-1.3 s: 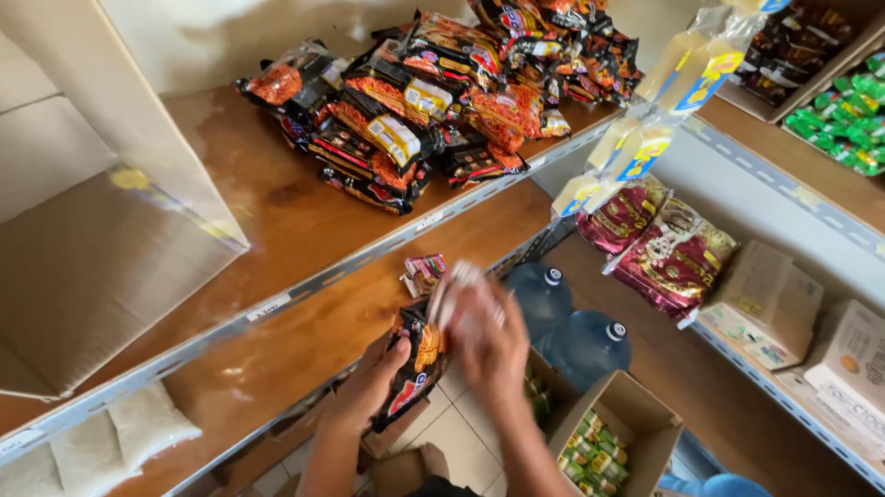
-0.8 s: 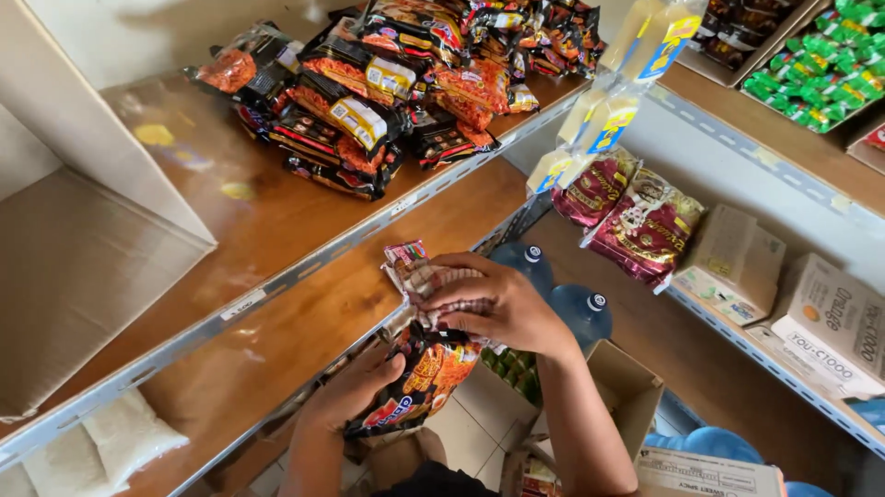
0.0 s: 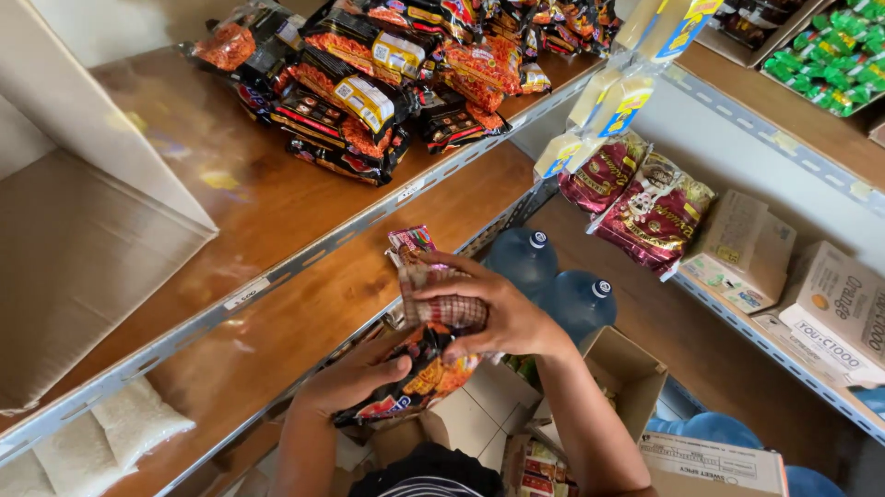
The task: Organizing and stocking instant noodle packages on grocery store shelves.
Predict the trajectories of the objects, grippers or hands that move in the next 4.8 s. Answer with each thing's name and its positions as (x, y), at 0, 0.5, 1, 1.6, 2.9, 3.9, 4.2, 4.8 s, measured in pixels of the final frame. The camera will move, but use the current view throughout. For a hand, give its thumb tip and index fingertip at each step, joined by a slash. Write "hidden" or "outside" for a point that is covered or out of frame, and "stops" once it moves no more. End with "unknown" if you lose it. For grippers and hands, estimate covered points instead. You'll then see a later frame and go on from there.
black and orange instant noodle packet: (412, 377) (418, 334) (413, 312) (394, 320) (371, 276) (376, 314) (385, 331) (406, 300)
red and white checkered cloth: (442, 294) (495, 312) (506, 298) (459, 255) (394, 316) (473, 278) (470, 331) (452, 318)
left hand: (405, 362)/(425, 339) (315, 321)/(382, 310) (369, 337)/(380, 311) (375, 331)/(376, 295) (326, 339)/(341, 278) (295, 330)/(346, 289) (301, 321)/(356, 298) (375, 312)/(420, 308)
right hand: (448, 360)/(419, 302) (460, 280)/(455, 269) (465, 253)/(464, 239) (446, 292)/(445, 261) (381, 352)/(377, 315) (480, 278)/(472, 248) (458, 296)/(451, 278) (438, 346)/(439, 339)

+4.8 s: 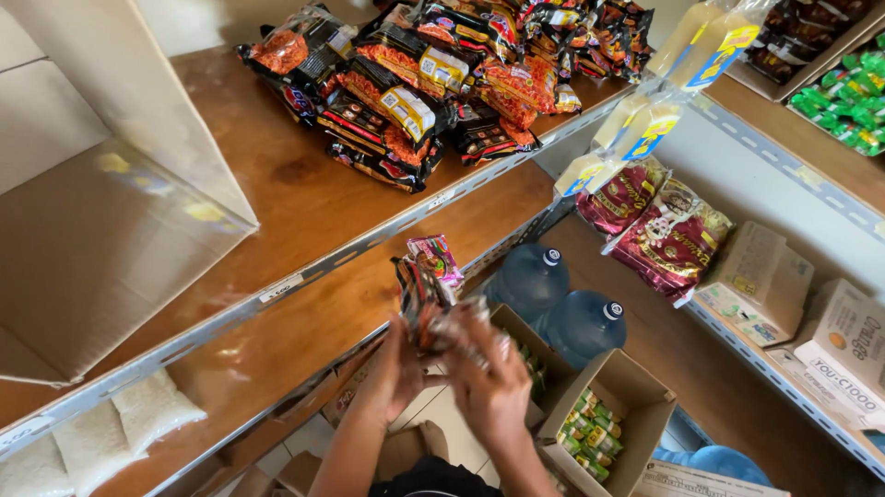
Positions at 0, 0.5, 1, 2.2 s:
black and orange instant noodle packet: (419, 311) (408, 336) (391, 334) (402, 297)
red and white checkered cloth: (467, 331) (444, 308) (459, 275) (438, 340)
left hand: (389, 320)/(432, 319) (381, 333)/(420, 326) (342, 332)/(381, 316) (388, 324)/(382, 274)
right hand: (452, 359)/(453, 352) (425, 344)/(432, 302) (446, 307)/(443, 272) (414, 354)/(440, 298)

